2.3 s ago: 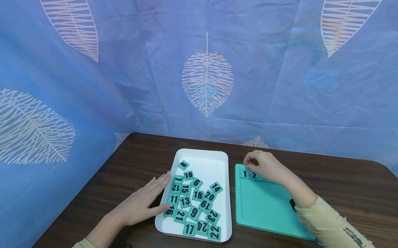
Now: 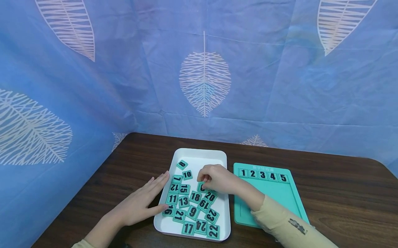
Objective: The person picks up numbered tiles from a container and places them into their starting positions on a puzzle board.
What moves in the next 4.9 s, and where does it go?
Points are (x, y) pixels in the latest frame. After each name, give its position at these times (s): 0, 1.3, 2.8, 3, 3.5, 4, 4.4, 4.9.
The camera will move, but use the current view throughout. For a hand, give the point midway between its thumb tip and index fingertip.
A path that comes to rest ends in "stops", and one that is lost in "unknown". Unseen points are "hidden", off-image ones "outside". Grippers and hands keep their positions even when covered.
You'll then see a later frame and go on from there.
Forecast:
teal number 6 tile: (202, 187) (244, 176) (244, 181) stops
right hand: (204, 184) (247, 172) (246, 178) (246, 178) (246, 178) (244, 176) (224, 170) (195, 176)

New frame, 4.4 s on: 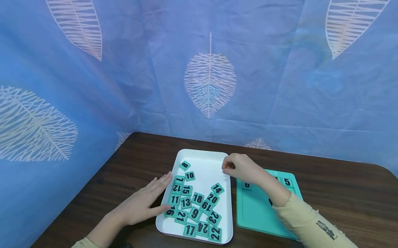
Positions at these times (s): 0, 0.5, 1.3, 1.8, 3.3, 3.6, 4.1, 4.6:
teal number 7 tile: (180, 180) (180, 180) (180, 180) (181, 183) (233, 174) (241, 177) (254, 184) (257, 186)
right hand: (227, 172) (198, 177) (186, 178) (184, 182) (233, 173) (244, 174) (258, 180) (262, 183)

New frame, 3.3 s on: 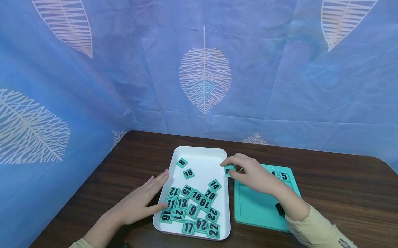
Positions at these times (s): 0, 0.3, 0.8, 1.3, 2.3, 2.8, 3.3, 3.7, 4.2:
teal number 7 tile: (229, 171) (238, 173) (251, 180) stops
right hand: (230, 169) (241, 170) (255, 175) (259, 179) (259, 180) (249, 169) (218, 162) (199, 164) (191, 167)

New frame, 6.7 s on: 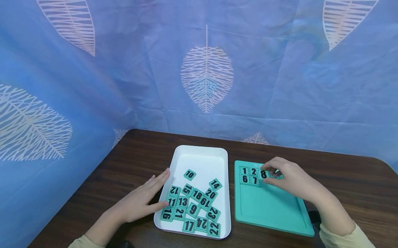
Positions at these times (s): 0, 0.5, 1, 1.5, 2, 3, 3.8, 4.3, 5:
teal number 8 tile: (264, 174) (270, 182) (267, 182) (266, 182) (266, 182) hidden (265, 182) stops
right hand: (266, 177) (273, 185) (271, 186) (269, 185) (269, 185) (262, 179) (204, 201) (197, 206) (195, 212)

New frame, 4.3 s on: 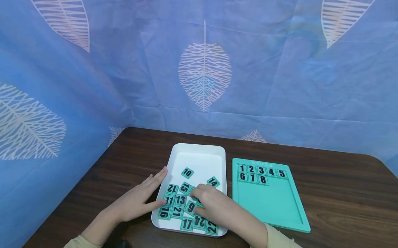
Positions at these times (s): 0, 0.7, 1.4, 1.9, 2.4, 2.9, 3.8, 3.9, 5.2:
teal number 9 tile: (191, 207) (190, 209) (190, 211) (205, 198) (263, 176) (279, 180) (274, 181) stops
right hand: (195, 205) (193, 210) (194, 210) (211, 193) (269, 171) (285, 175) (279, 180) (278, 180) (211, 167)

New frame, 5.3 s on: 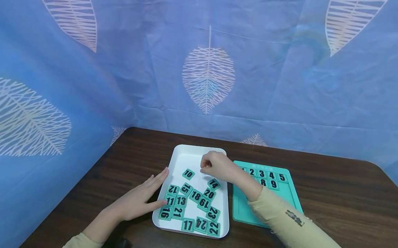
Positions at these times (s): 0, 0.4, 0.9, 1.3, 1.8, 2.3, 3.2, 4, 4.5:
teal number 10 tile: (188, 174) (188, 174) (189, 174) (190, 175) (203, 173) (237, 174) (285, 186) stops
right hand: (206, 171) (194, 170) (190, 173) (194, 176) (205, 175) (240, 176) (287, 186) (287, 188) (282, 186)

